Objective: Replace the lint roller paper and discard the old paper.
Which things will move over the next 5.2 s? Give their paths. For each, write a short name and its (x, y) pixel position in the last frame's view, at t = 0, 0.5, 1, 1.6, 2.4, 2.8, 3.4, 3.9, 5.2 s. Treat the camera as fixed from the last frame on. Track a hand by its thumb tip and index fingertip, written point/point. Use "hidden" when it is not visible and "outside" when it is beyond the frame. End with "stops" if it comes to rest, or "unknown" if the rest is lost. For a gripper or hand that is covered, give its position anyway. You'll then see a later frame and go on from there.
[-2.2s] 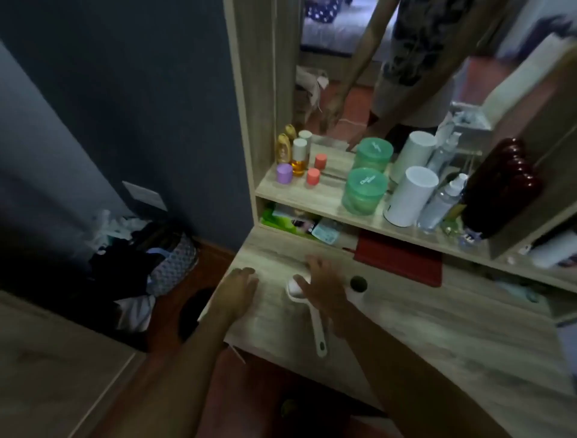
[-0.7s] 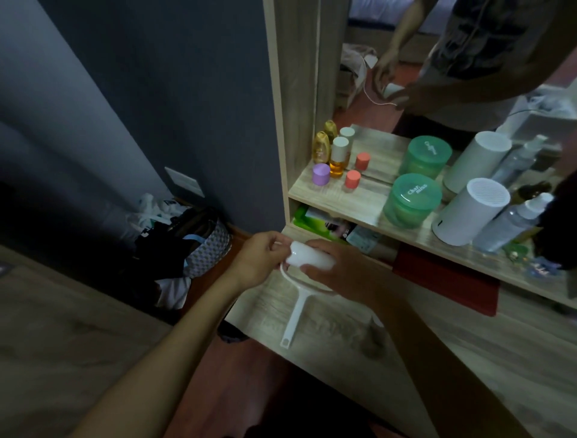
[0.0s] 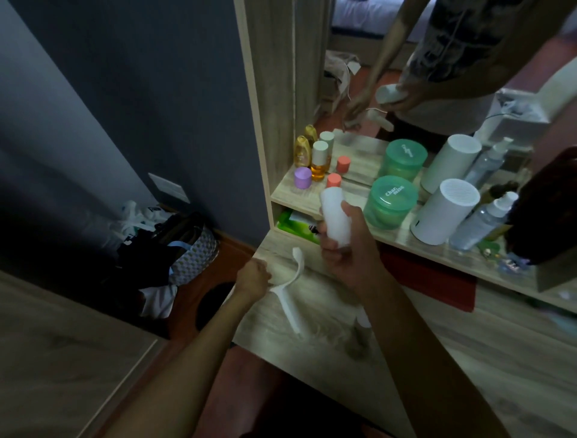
used white lint paper roll: (335, 217) (349, 233) (321, 228) (319, 239) (319, 267) (289, 262) (261, 263) (245, 266) (73, 270)
white lint roller handle: (282, 294) (316, 296) stops
round white roller end cap: hidden hidden hidden (269, 291) (275, 302) stops
round white roller end cap: hidden hidden hidden hidden hidden hidden (301, 304) (301, 344) (301, 344)
left hand: (262, 269)/(264, 268) (292, 283)/(280, 286) (295, 247)/(322, 250) (269, 277)/(274, 275) (268, 278)/(266, 284) (291, 259)/(282, 247) (259, 257)/(251, 249) (246, 261)/(238, 252) (117, 288)/(124, 265)
right hand: (337, 205)/(323, 213) (351, 222)/(335, 231) unknown

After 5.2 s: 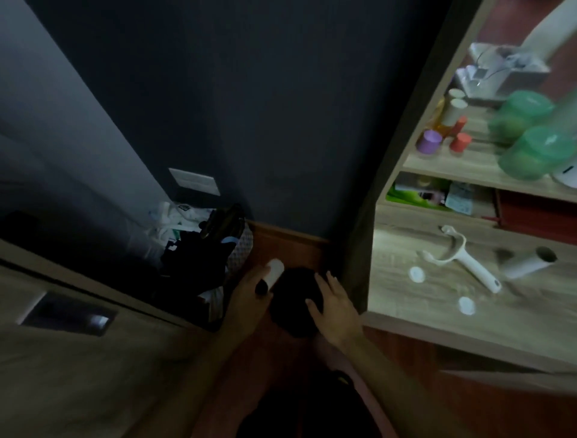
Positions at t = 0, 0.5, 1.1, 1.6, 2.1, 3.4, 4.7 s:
used white lint paper roll: (270, 276) (284, 291) (291, 299) (296, 302) (296, 302) hidden hidden
new white lint paper roll: (528, 263) hidden hidden hidden hidden (531, 259) (499, 215)
round white roller end cap: (417, 274) (417, 274) (417, 274) (417, 274) (417, 274) (420, 273) (448, 214)

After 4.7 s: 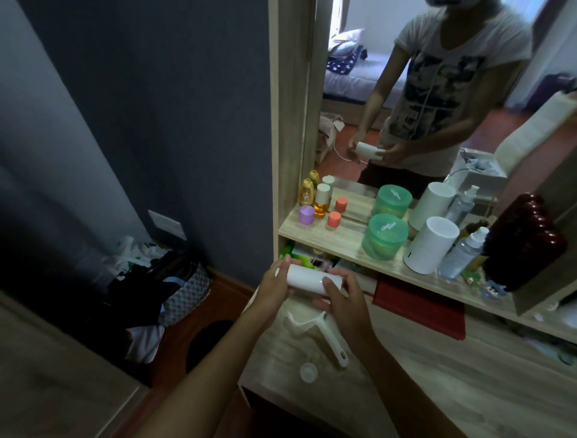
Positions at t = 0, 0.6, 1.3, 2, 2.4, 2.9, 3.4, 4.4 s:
new white lint paper roll: (314, 280) (295, 268) (255, 242) (269, 254) (273, 244) (275, 244) (282, 242) (258, 234)
round white roller end cap: (279, 273) (268, 267) (225, 240) (239, 250) (245, 245) hidden hidden hidden
round white roller end cap: (308, 372) (308, 372) (309, 367) (312, 243) (300, 229) hidden hidden hidden
left hand: (289, 257)/(303, 266) (272, 236)/(292, 249) (245, 224)/(243, 232) (260, 235)/(258, 244) (261, 229)/(261, 237) (248, 233)/(265, 241) (276, 228)/(275, 210) (253, 221)/(264, 213)
right hand: (326, 281)/(327, 273) (304, 269)/(304, 257) (309, 356)/(299, 348) (306, 244)/(304, 238) (300, 236)/(304, 219) (297, 235)/(300, 218) (298, 222)/(295, 217) (313, 330)/(319, 306)

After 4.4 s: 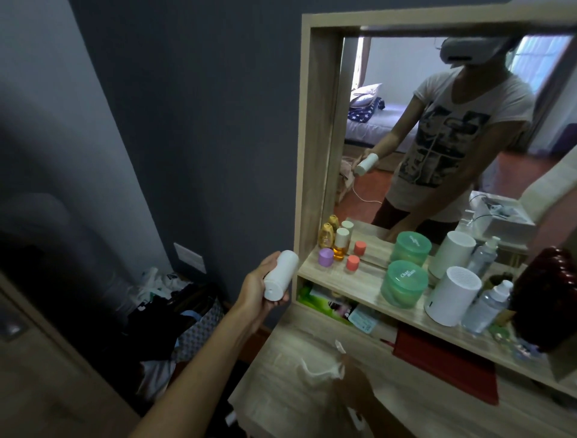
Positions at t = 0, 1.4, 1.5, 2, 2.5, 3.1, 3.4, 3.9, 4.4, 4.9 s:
new white lint paper roll: (280, 275) (283, 274) (282, 274) (285, 278) (294, 284) (296, 282) (300, 273) (299, 267) (300, 267) (272, 213)
white lint roller handle: (337, 371) (311, 291) (311, 291) (303, 276) (312, 316) (312, 312) (318, 300) (323, 288) (322, 290) (290, 240)
left hand: (276, 263)/(287, 256) (277, 253)/(287, 243) (276, 253)/(286, 242) (280, 257)/(290, 244) (292, 263)/(300, 252) (298, 262)/(306, 249) (304, 252)/(312, 237) (305, 247)/(309, 227) (308, 245)/(312, 222) (274, 189)/(274, 162)
right hand: (330, 379)/(336, 353) (298, 277)/(313, 283) (296, 275)/(309, 280) (310, 272)/(311, 239) (312, 255)/(310, 250) (304, 245)/(301, 250) (313, 232)/(306, 239) (311, 229)/(300, 244) (311, 224)/(296, 240) (277, 261)/(282, 260)

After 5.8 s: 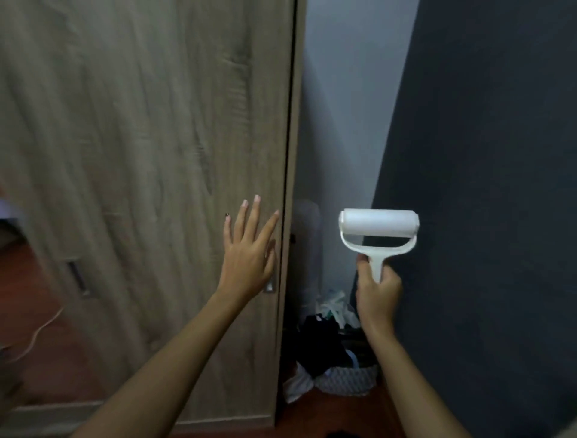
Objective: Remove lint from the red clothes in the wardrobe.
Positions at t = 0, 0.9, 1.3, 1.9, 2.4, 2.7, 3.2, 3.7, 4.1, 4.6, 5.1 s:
new white lint paper roll: (380, 223) (298, 202) (267, 199) (209, 187) (194, 186) (197, 191) (185, 189) (192, 186) (220, 171) (177, 142) (162, 166)
white lint roller handle: (377, 259) (297, 224) (271, 221) (220, 203) (206, 200) (209, 203) (195, 201) (201, 199) (229, 187) (188, 160) (177, 182)
wooden sliding wardrobe door: (162, 208) (185, 186) (166, 194) (70, 179) (3, 186) outside outside outside stops
red polo shirt on a pink hanger: hidden hidden hidden (182, 173) (182, 173) (182, 173) (182, 173) (182, 173) (171, 174) (175, 163) (176, 169)
left hand: (269, 245)/(274, 212) (263, 256)/(262, 221) (239, 255)/(236, 221) (177, 231)/(145, 207) (124, 230)/(80, 201) (96, 231)/(50, 202) (67, 230)/(20, 202) (136, 196)/(121, 175) (145, 202)/(145, 197) (110, 192)/(115, 184) (88, 190)/(95, 175)
right hand: (361, 257)/(363, 277) (287, 226)/(287, 237) (260, 225)/(265, 237) (217, 210)/(214, 206) (198, 212)/(203, 211) (201, 214)/(205, 220) (192, 208)/(194, 213) (196, 206)/(198, 208) (225, 194)/(223, 194) (183, 167)/(182, 167) (174, 191)/(173, 193)

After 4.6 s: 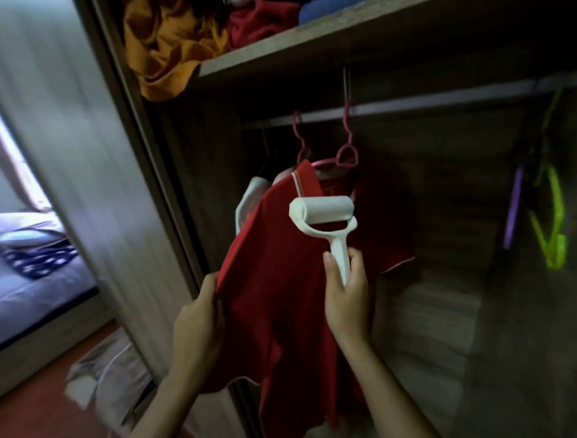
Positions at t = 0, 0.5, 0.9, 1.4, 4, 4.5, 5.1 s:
new white lint paper roll: (324, 210) (298, 246) (295, 341) (290, 352) (348, 258) (333, 334) (289, 310)
white lint roller handle: (338, 241) (317, 275) (309, 356) (299, 365) (358, 274) (340, 350) (301, 333)
red polo shirt on a pink hanger: (298, 289) (303, 289) (334, 281) (325, 279) hidden (324, 255) (327, 259)
left hand: (218, 295)/(227, 282) (196, 288)/(204, 269) (223, 282)/(209, 228) (213, 284)/(234, 242) unknown
right hand: (327, 254)/(327, 254) (311, 289)/(309, 295) (311, 365)/(310, 370) (301, 374)/(305, 376) (357, 287)/(357, 283) (340, 361)/(345, 362) (300, 344)/(305, 340)

